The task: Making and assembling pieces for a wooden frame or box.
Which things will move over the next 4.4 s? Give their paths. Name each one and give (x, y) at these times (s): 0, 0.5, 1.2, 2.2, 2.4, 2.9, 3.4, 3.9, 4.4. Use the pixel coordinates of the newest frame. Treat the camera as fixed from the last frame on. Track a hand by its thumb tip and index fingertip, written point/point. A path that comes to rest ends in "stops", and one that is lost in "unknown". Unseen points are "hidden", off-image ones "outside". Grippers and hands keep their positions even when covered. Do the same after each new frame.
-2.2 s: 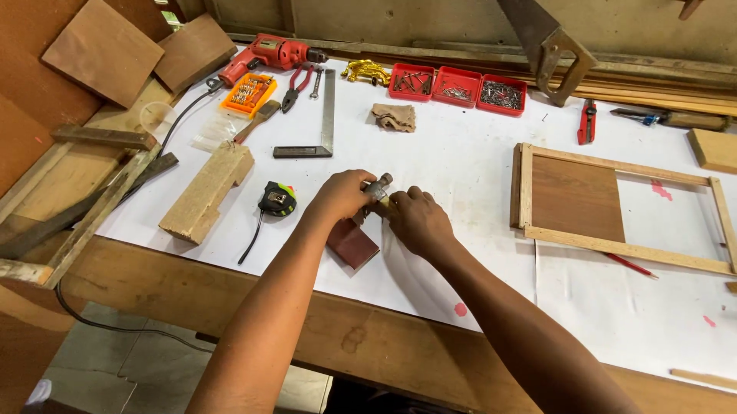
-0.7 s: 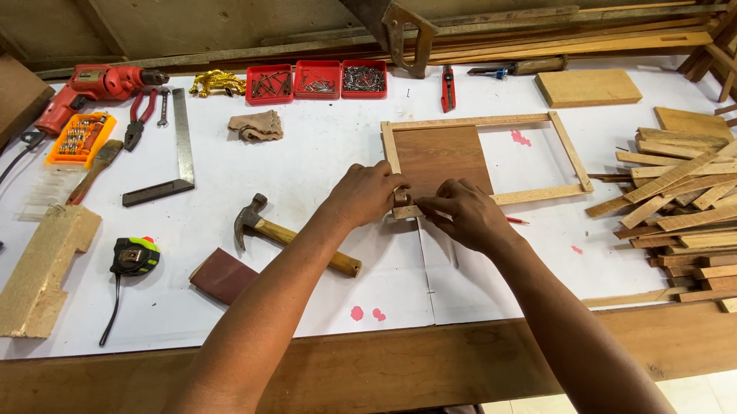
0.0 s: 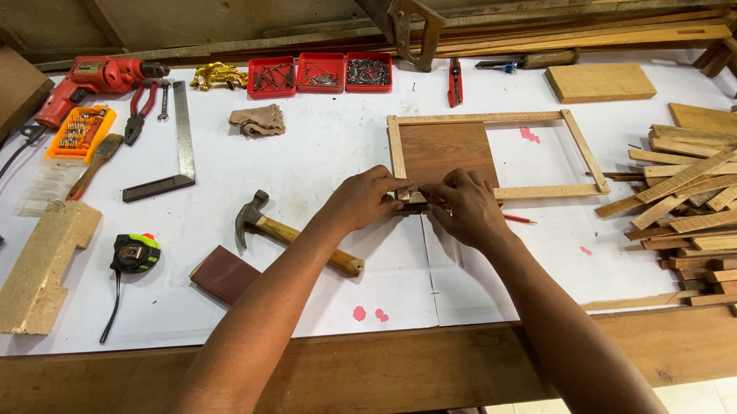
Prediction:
black and green tape measure: (136, 253) (136, 253) (136, 253) (136, 253) (136, 253) (114, 254) (228, 194) (428, 180) (450, 181)
left hand: (401, 210)/(409, 185) (398, 204)/(402, 187) (401, 202)/(404, 197) (201, 240)/(195, 226) (131, 266)/(118, 250) (135, 268)/(97, 236) (228, 217)/(196, 177) (402, 178)/(404, 177) (431, 182)/(429, 180)
right hand: (430, 209)/(426, 191) (423, 207)/(422, 189) (414, 206)/(414, 193) (216, 239)/(198, 216) (136, 264)/(119, 243) (115, 265)/(108, 238) (217, 194)/(224, 172) (411, 195)/(422, 165) (441, 198)/(445, 171)

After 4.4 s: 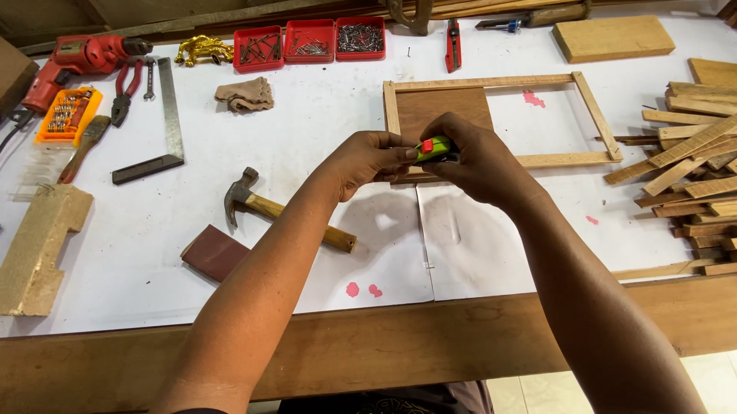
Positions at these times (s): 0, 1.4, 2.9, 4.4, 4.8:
black and green tape measure: (435, 151) (512, 149) (182, 212) (133, 263) (133, 263)
left hand: (415, 153)/(415, 152) (396, 165)/(391, 162) (172, 201)/(187, 187) (336, 156)/(334, 139) (351, 90)/(349, 79)
right hand: (425, 170)/(429, 140) (502, 163)/(505, 143) (182, 205)/(185, 191) (337, 173)/(334, 146) (363, 93)/(362, 78)

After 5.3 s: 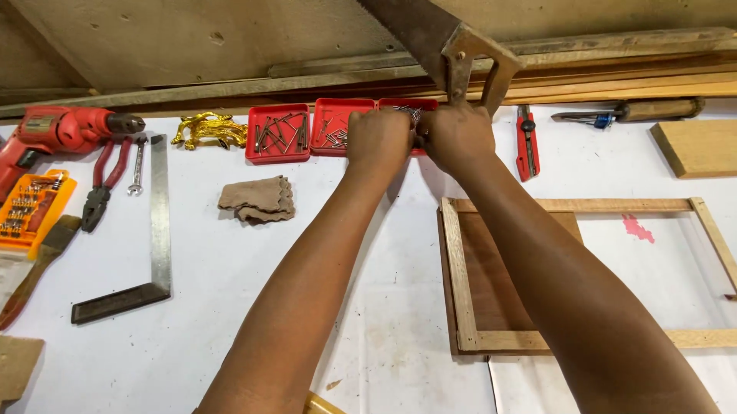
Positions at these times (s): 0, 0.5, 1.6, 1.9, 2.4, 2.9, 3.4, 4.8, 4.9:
small metal nail: hidden (413, 126) (490, 328) (483, 348) (478, 346) (475, 342) (465, 345) hidden hidden
left hand: (406, 133)/(404, 133) (411, 132)/(409, 124) (485, 361)/(476, 327) (459, 378)/(459, 340) (467, 364)/(460, 339) (467, 357)/(456, 338) (470, 364)/(454, 348) (364, 395)/(361, 356) (312, 407)/(309, 369)
right hand: (426, 134)/(424, 132) (415, 126)/(420, 123) (503, 325)/(505, 320) (494, 345)/(503, 339) (488, 345)/(498, 339) (482, 346)/(492, 339) (472, 350)/(486, 341) (378, 403)/(379, 381) outside/(326, 399)

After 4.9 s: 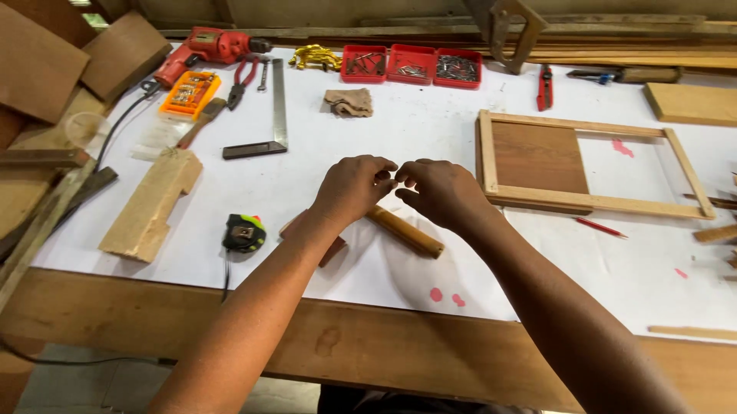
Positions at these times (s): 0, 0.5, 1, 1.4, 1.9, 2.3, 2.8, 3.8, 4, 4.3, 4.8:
claw hammer with wooden handle: (386, 219) (352, 202) (485, 161) (551, 170) (537, 167) (526, 167) (518, 169) (433, 200) (401, 220) (398, 228) (397, 244)
left hand: (395, 184)/(393, 167) (338, 195)/(337, 184) (470, 134)/(471, 134) (495, 182)/(499, 166) (494, 186)/(491, 175) (494, 188)/(487, 177) (494, 188)/(487, 179) (406, 166)/(411, 160) (368, 205)/(365, 187) (358, 215)/(361, 194) (554, 178)/(562, 161)
right hand: (402, 194)/(403, 183) (348, 210)/(355, 195) (487, 174)/(491, 159) (547, 167)/(547, 159) (536, 167)/(536, 163) (535, 167)/(531, 165) (532, 172)/(524, 164) (428, 194)/(423, 179) (383, 219)/(375, 205) (380, 233)/(371, 212) (562, 191)/(563, 175)

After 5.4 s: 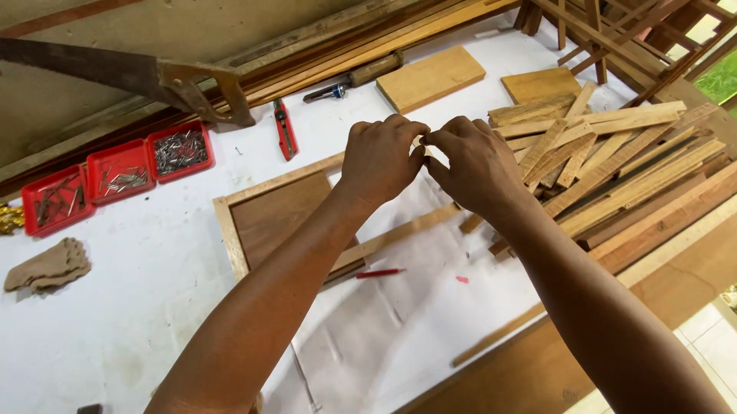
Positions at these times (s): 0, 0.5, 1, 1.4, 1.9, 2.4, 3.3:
flat light wooden board: (431, 78) (423, 75) (423, 80) (414, 77) (349, 116) (146, 232) (119, 332)
left hand: (421, 152)/(424, 134) (393, 107)/(389, 85) (395, 117)/(381, 85) (388, 109)/(369, 79) (305, 162)/(281, 131) (2, 307)/(10, 286) outside
right hand: (431, 162)/(427, 140) (398, 115)/(402, 88) (405, 108)/(405, 89) (412, 108)/(416, 77) (376, 135)/(376, 107) (123, 256)/(124, 219) (108, 399)/(94, 324)

